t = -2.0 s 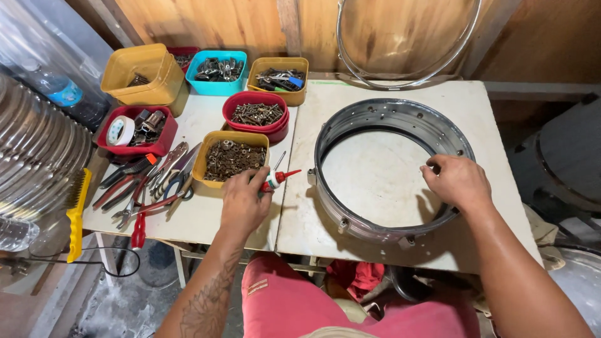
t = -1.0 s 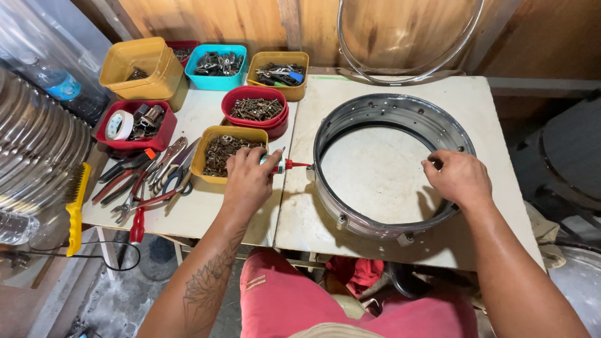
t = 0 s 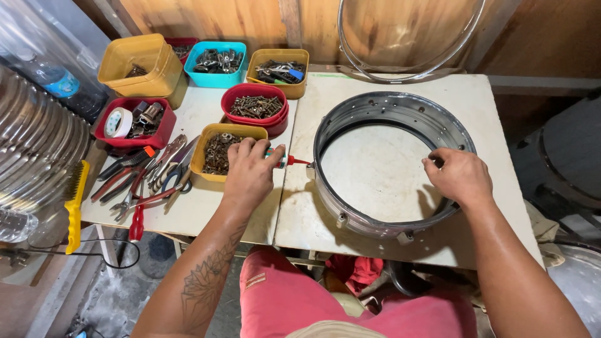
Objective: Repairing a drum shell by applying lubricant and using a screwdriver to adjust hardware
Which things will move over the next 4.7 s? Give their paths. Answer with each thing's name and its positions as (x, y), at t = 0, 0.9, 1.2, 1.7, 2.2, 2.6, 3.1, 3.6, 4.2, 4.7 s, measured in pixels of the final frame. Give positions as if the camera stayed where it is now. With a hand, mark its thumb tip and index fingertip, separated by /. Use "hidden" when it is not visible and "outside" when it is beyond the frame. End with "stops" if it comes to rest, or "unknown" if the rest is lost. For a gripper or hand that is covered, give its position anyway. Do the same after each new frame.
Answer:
metal snare drum shell: (394, 165) (395, 165) (394, 165) (398, 167) (407, 160) stops
lubricant bottle with red nozzle: (279, 160) (279, 158) (273, 157) (274, 182) (281, 182) (289, 175) (292, 172) stops
left hand: (272, 161)/(282, 149) (271, 163)/(283, 149) (264, 163)/(271, 145) (278, 195)/(270, 169) (280, 195)/(281, 171) (285, 189)/(289, 166) (288, 184)/(294, 164) stops
right hand: (429, 162)/(432, 158) (429, 162)/(432, 158) (430, 156)/(435, 150) (423, 236)/(432, 218) (404, 195)/(417, 186) (414, 184)/(420, 179) (415, 182)/(422, 177) (415, 181)/(422, 177) stops

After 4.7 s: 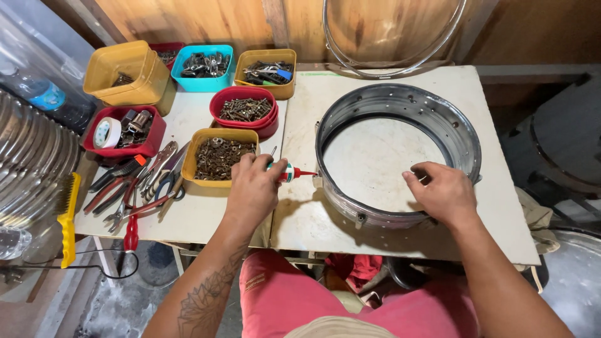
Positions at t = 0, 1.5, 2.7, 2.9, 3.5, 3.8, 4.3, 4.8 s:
metal snare drum shell: (398, 157) (394, 146) stops
lubricant bottle with red nozzle: (284, 173) (287, 178) (292, 171) (285, 169) (280, 183) (286, 181) (297, 180) (299, 179)
left hand: (279, 185)/(284, 164) (285, 191)/(286, 167) (287, 182)/(292, 163) (283, 182)/(282, 159) (285, 198)/(275, 169) (286, 194)/(283, 169) (293, 194)/(295, 173) (294, 192)/(297, 172)
right hand: (409, 174)/(415, 170) (399, 163)/(407, 161) (400, 166)/(406, 163) (408, 158)/(411, 152) (392, 201)/(410, 188) (378, 178)/(393, 165) (397, 168)/(405, 163) (397, 167)/(405, 164)

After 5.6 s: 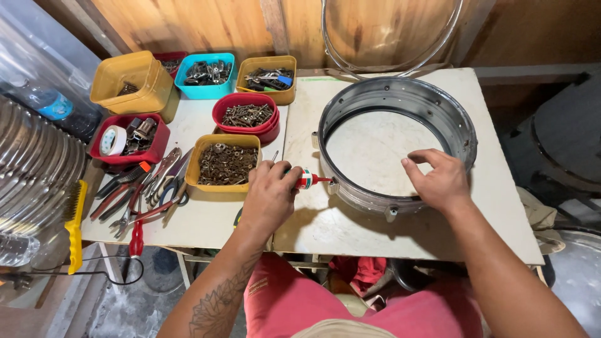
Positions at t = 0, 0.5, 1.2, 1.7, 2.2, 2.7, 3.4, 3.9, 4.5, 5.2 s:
lubricant bottle with red nozzle: (301, 179) (287, 179) (297, 187) (301, 186) (300, 187) (286, 184) (299, 189) (304, 185) (305, 183) (290, 185)
left hand: (297, 193)/(299, 174) (292, 193)/(282, 170) (296, 199)/(296, 176) (298, 200)/(300, 178) (298, 201)/(298, 177) (293, 194)/(282, 175) (300, 202)/(296, 178) (301, 199)/(302, 177) (300, 196)/(304, 177) (296, 197)/(285, 174)
right hand: (406, 161)/(409, 156) (421, 202)/(434, 185) (395, 163)/(403, 159) (396, 165)/(404, 163) (398, 165)/(404, 163) (426, 203)/(433, 183) (381, 169)/(394, 163) (397, 166)/(405, 162) (400, 162)/(406, 159) (417, 201)/(432, 191)

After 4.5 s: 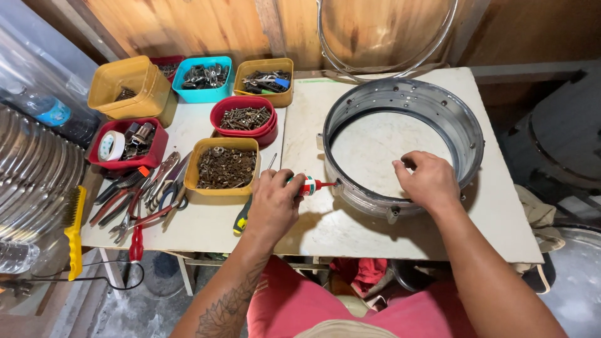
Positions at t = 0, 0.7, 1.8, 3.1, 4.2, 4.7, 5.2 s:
metal snare drum shell: (404, 148) (398, 147) (391, 147) stops
lubricant bottle with red nozzle: (304, 186) (289, 189) (294, 190) (283, 189) (297, 188) (300, 185) (281, 192)
left hand: (299, 199)/(302, 180) (295, 200)/(284, 178) (293, 204)/(291, 181) (291, 201)/(277, 176) (295, 201)/(296, 180) (296, 197)/(299, 177) (285, 204)/(273, 181)
right hand: (398, 163)/(404, 160) (415, 202)/(431, 192) (410, 158)/(416, 156) (407, 194)/(422, 185) (420, 152)/(424, 151) (420, 152)/(425, 150) (426, 197)/(432, 178)

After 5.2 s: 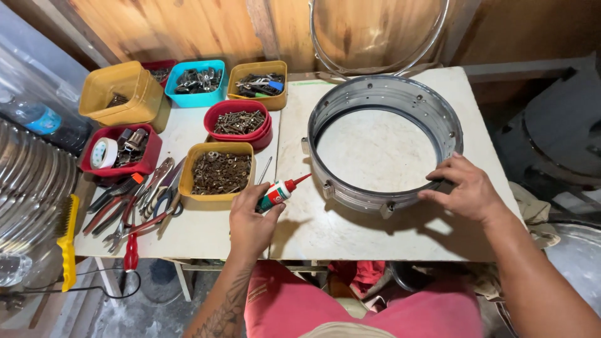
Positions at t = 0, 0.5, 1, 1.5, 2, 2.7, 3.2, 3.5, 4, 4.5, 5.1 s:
metal snare drum shell: (385, 144) (386, 148) (378, 156) (382, 127) (402, 108) (421, 117) (413, 111) (412, 110) (400, 111) (396, 103) (417, 96)
lubricant bottle with red nozzle: (276, 194) (269, 200) (241, 207) (237, 217) (249, 215) (264, 213) (257, 213) (256, 214) (252, 218) (255, 218) (240, 223)
left hand: (281, 207)/(269, 184) (279, 211)/(261, 191) (255, 212)/(233, 198) (246, 222)/(230, 209) (258, 222)/(241, 208) (272, 220)/(259, 207) (265, 221)/(250, 207) (264, 222)/(250, 207) (260, 226)/(246, 211) (262, 225)/(247, 212) (245, 228)/(234, 220)
right hand: (422, 196)/(427, 177) (372, 204)/(387, 197) (355, 180)/(362, 171) (413, 97)/(418, 102) (449, 83)/(441, 92) (506, 85)/(508, 83) (432, 186)/(499, 77) (462, 152)/(488, 79) (473, 154)/(461, 74) (458, 143)/(460, 60) (471, 62)/(466, 23)

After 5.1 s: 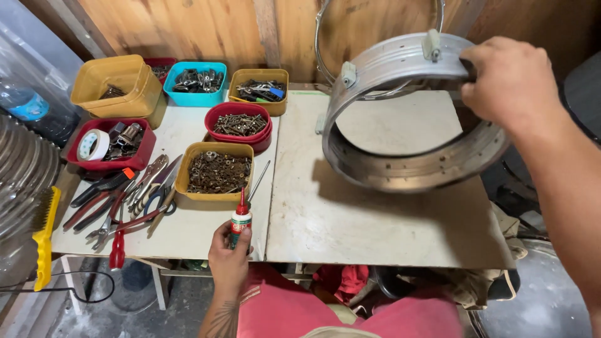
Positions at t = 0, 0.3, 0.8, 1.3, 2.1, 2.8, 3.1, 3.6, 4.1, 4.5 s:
metal snare drum shell: (418, 113) (430, 161) (403, 166) (395, 182) (399, 188) (401, 188) (402, 190) (403, 180) stops
lubricant bottle with red nozzle: (240, 224) (236, 225) (236, 238) (227, 248) (257, 225) (277, 228) (280, 227) (281, 206) (287, 188) (292, 181)
left hand: (246, 230)/(233, 222) (241, 231)/(229, 223) (242, 246)/(229, 236) (233, 255)/(221, 246) (263, 232)/(250, 219) (284, 237)/(272, 220) (287, 236)/(275, 219) (287, 216)/(275, 197) (286, 198)/(282, 177) (274, 194)/(288, 172)
right hand: (468, 87)/(464, 52) (457, 87)/(438, 74) (400, 89)/(387, 83) (364, 119)/(355, 121) (368, 166)/(368, 151) (430, 266)/(427, 243) (429, 268)/(430, 248) (436, 201)/(440, 205) (429, 183)/(433, 192) (429, 184)/(434, 191)

